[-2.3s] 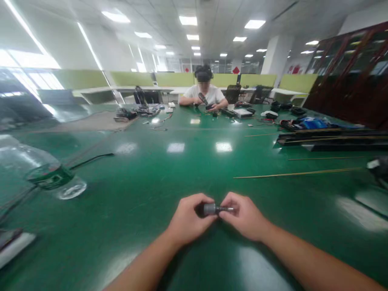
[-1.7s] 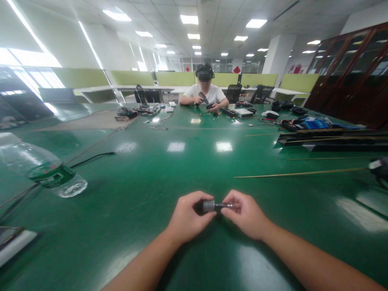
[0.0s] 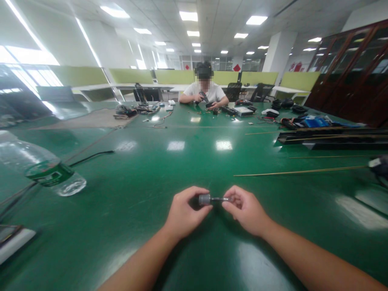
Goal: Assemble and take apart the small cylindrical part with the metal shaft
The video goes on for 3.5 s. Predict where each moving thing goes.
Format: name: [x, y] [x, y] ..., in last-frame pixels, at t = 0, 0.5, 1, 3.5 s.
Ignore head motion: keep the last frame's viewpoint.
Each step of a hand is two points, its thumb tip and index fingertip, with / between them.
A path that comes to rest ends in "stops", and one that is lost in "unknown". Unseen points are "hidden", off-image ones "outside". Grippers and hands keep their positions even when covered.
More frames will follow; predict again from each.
small gray cylindrical part with metal shaft: [206, 200] [205, 199] [205, 198] outside
right hand: [223, 204]/[225, 202] [223, 203]/[225, 201] [224, 202]/[225, 200] [214, 209]/[222, 217]

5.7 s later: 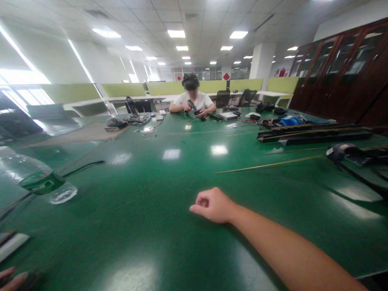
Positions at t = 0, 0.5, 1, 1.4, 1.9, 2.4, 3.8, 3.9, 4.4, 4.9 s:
small gray cylindrical part with metal shaft: hidden hidden [128, 222] [190, 195] [188, 195] [188, 198] stops
right hand: [191, 210]/[198, 210] [190, 216]/[196, 214] [193, 206]/[195, 206] [200, 205]/[200, 206] [200, 207]/[198, 200] [201, 207]/[196, 199] [202, 205]/[197, 201] stops

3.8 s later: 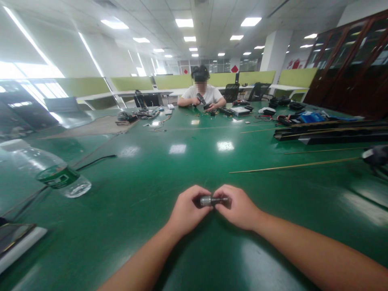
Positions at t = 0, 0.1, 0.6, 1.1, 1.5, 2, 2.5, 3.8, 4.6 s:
small gray cylindrical part with metal shaft: [206, 200] [207, 201] [208, 201] [207, 202] [207, 201] [207, 202] [205, 201] [202, 196] [200, 195]
left hand: [211, 206]/[210, 199] [213, 206]/[211, 199] [213, 207]/[212, 199] [211, 209]/[211, 199] [211, 208]/[210, 198] [212, 207]/[211, 198] [209, 207]/[210, 198] [206, 203]/[206, 193] [204, 201]/[204, 191]

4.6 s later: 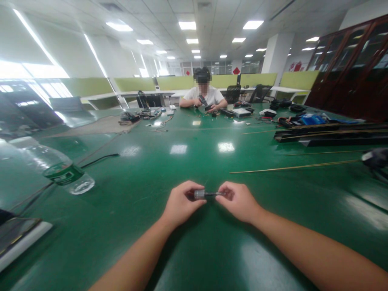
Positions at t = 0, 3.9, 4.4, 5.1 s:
small gray cylindrical part with metal shaft: [200, 194] hidden hidden [208, 203]
right hand: [219, 198]/[219, 197] [207, 217]/[214, 221] [207, 218]/[213, 222] [210, 226]/[219, 220]

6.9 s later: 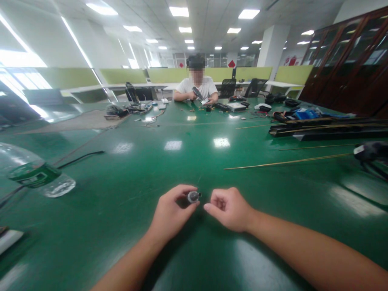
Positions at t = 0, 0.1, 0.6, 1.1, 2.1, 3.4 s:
left hand: [197, 201]/[197, 192] [196, 201]/[197, 192] [201, 206]/[200, 196] [203, 208]/[201, 199] [202, 207]/[201, 199] [196, 203]/[196, 195]
right hand: [206, 207]/[215, 211] [206, 207]/[214, 209] [208, 207]/[205, 194] [209, 209]/[205, 201] [209, 208]/[207, 205] [209, 203]/[210, 202]

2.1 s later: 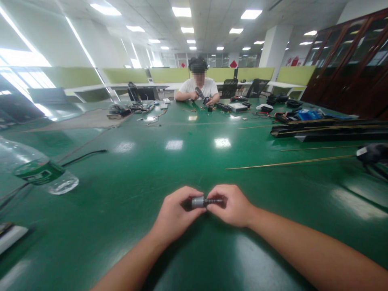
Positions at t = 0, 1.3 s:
left hand: [204, 207]/[202, 198] [197, 202]/[198, 194]

